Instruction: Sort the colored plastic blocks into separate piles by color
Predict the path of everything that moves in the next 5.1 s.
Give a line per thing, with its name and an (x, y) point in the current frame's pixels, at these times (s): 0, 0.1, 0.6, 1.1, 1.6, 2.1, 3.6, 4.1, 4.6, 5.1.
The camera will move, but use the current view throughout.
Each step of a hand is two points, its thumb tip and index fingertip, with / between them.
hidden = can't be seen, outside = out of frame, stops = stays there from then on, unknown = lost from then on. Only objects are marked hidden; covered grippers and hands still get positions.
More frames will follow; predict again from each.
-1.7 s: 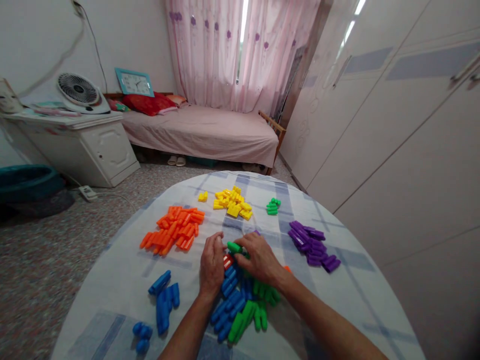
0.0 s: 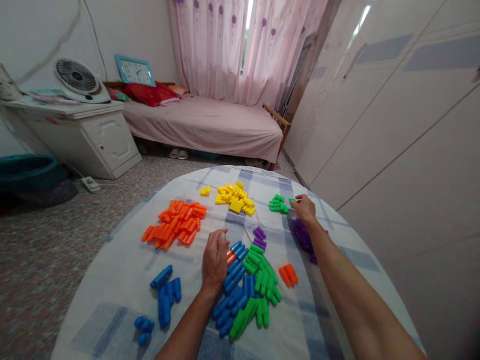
green pronged block: (255, 253) (255, 253) (255, 253) (254, 251) (263, 239) (289, 202) (293, 205) (293, 205) hidden hidden
green pronged block: hidden hidden hidden hidden hidden (264, 264) (262, 268) (272, 255) (287, 199) (286, 202)
right hand: (292, 202)/(294, 199) (290, 204)/(290, 202) (252, 262)/(252, 248) (253, 257)/(253, 248) (265, 241)/(265, 236) (292, 199)/(290, 202) (263, 283)/(256, 255) (270, 253)/(264, 247) (288, 197)/(286, 195) (267, 264)/(265, 256)

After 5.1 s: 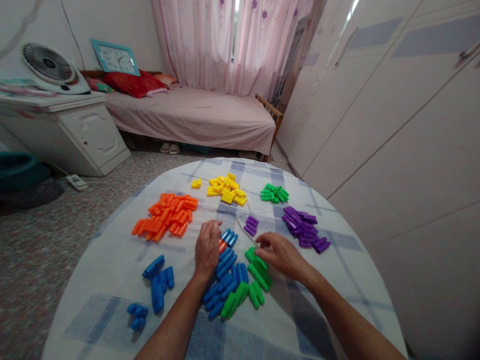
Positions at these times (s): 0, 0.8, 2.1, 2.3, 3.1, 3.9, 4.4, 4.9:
handful of long green blocks: (258, 268) (276, 199) (266, 202) stops
small purple block: (251, 225) (251, 225) (251, 225) (267, 227) hidden (277, 225) stops
left hand: (215, 224)/(223, 223) (215, 224)/(223, 223) (215, 224)/(222, 224) (215, 224)/(222, 224) (215, 225)/(222, 225) (215, 224)/(222, 224) (220, 225)/(226, 228) (239, 254)/(238, 241)
right hand: (258, 250)/(256, 243) (278, 193)/(274, 192) (274, 232)/(268, 216) (265, 233)/(259, 218) (310, 222)/(305, 211) (292, 237)/(286, 230) (252, 254)/(244, 242) (283, 259)/(281, 248)

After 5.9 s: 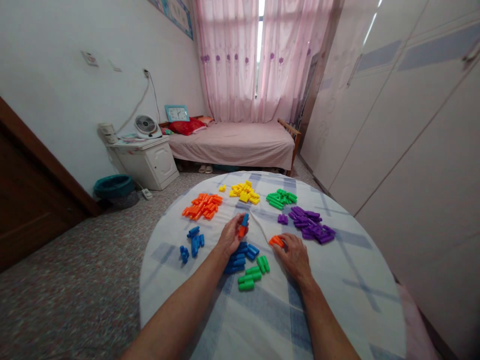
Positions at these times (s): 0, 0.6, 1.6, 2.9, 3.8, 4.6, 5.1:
small orange block: (242, 231) (263, 236) (264, 237) (226, 216) stops
blue three-prong block: (245, 220) (260, 223) (256, 236) hidden (241, 240) stops
small blue block: (184, 254) (184, 254) (184, 254) (184, 254) (186, 243) (184, 248) hidden
handful of long blue blocks: (235, 262) (235, 262) (235, 262) (235, 262) (235, 262) (233, 251) (194, 242)
left hand: (245, 214)/(247, 216) (262, 222)/(257, 220) (261, 227)/(258, 232) (265, 249)/(268, 244) (197, 237)/(195, 226) (235, 252)/(239, 243) (195, 236)/(194, 228)
right hand: (276, 243)/(278, 238) (266, 243)/(268, 235) (269, 241)/(268, 242) (282, 239)/(279, 235) stops

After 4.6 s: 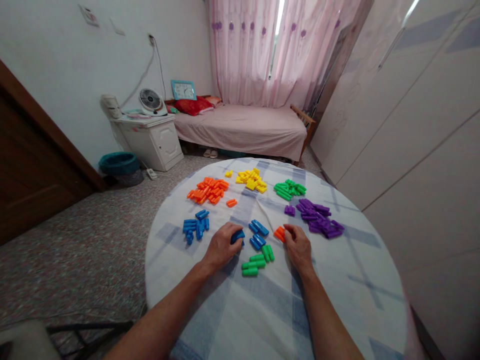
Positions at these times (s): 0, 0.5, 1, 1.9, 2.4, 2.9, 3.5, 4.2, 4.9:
small orange block: (231, 202) (231, 202) (231, 202) (231, 202) (231, 202) (231, 202) (222, 192) (213, 181) hidden
blue three-prong block: (259, 228) (259, 228) (259, 228) (255, 231) (186, 209) hidden hidden hidden hidden
handful of long blue blocks: (237, 237) (199, 225) (204, 234) (204, 234) (204, 234) (204, 234) hidden hidden hidden
left hand: (239, 238)/(244, 230) (200, 220)/(199, 211) (212, 221)/(214, 211) (260, 247)/(265, 236) (194, 210)/(191, 203) (180, 205)/(183, 207) (237, 203)/(239, 204) (212, 181)/(216, 180) (283, 240)/(288, 237)

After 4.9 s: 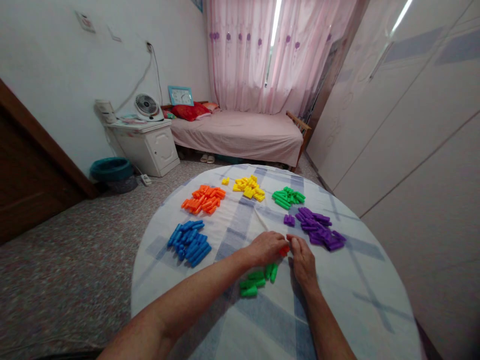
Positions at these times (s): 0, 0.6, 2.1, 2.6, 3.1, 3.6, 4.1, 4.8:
small purple block: (289, 220) (289, 220) (289, 220) (289, 220) (289, 220) (289, 220) (289, 220) (274, 219)
orange three-prong block: (285, 249) (215, 195) hidden hidden hidden hidden hidden hidden
pair of green blocks: (252, 284) (252, 284) (259, 229) (258, 226) (258, 225) (258, 219) (293, 193) hidden
green two-prong block: (271, 272) (271, 272) (271, 265) (280, 248) (287, 194) (287, 206) (287, 206) hidden
pile of purple blocks: (319, 229) (319, 229) (319, 229) (319, 229) (319, 229) (319, 229) (319, 229) (292, 233)
left hand: (283, 253)/(289, 250) (215, 199)/(217, 192) (260, 218)/(261, 217) (261, 217)/(260, 214) (260, 218)/(258, 212) (252, 213)/(256, 208) stops
right hand: (294, 239)/(287, 236) (291, 240)/(284, 237) (269, 267)/(260, 259) (274, 245)/(271, 241) (285, 194)/(284, 189) (257, 228)/(254, 215) (303, 198)/(305, 194) (296, 220)/(293, 214)

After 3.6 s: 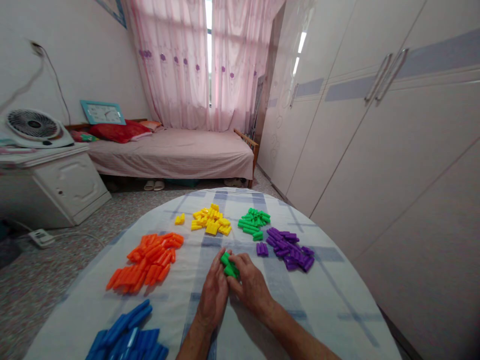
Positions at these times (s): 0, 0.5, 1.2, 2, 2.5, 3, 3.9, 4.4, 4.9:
small purple block: (262, 249) (262, 249) (247, 254) hidden hidden hidden hidden hidden hidden
pair of green blocks: (229, 265) (260, 218) hidden hidden hidden hidden hidden hidden hidden
pile of purple blocks: (289, 249) (289, 249) (269, 266) (257, 313) stops
pile of green blocks: (253, 222) (253, 222) (253, 222) (247, 224) (239, 245) (247, 260) stops
pile of blue blocks: (127, 337) (127, 337) (127, 337) (127, 337) (127, 337) (127, 337) (214, 322) (231, 317) (231, 317)
pile of orange blocks: (146, 262) (146, 262) (146, 262) (146, 262) (146, 262) (146, 262) (146, 262) (146, 262) (171, 260)
left hand: (221, 263)/(224, 251) (216, 260)/(225, 251) (218, 261)/(224, 252) (217, 261)/(219, 254) (215, 261)/(221, 252) (243, 271)/(244, 259) (210, 294)/(208, 277) (148, 253)/(156, 242) (166, 244)/(172, 238)
right hand: (230, 281)/(224, 263) (270, 222)/(271, 216) (270, 252)/(265, 243) (258, 207)/(257, 206) (245, 246)/(242, 238) (280, 279)/(274, 268) (279, 282)/(272, 270) stops

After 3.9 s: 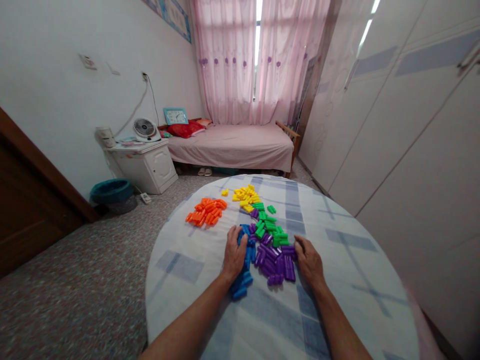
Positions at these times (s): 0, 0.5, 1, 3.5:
pile of blue blocks: (245, 262) (257, 264) stops
pile of orange blocks: (206, 212) (206, 212) (219, 216) (243, 243)
small yellow block: (225, 192) (225, 192) (225, 192) (268, 196)
left hand: (243, 234)/(243, 227) (208, 202)/(212, 199) (217, 203)/(219, 202) (274, 201)/(274, 198)
right hand: (297, 243)/(293, 237) (296, 244)/(293, 239) (295, 245)/(293, 241) (296, 254)/(293, 247)

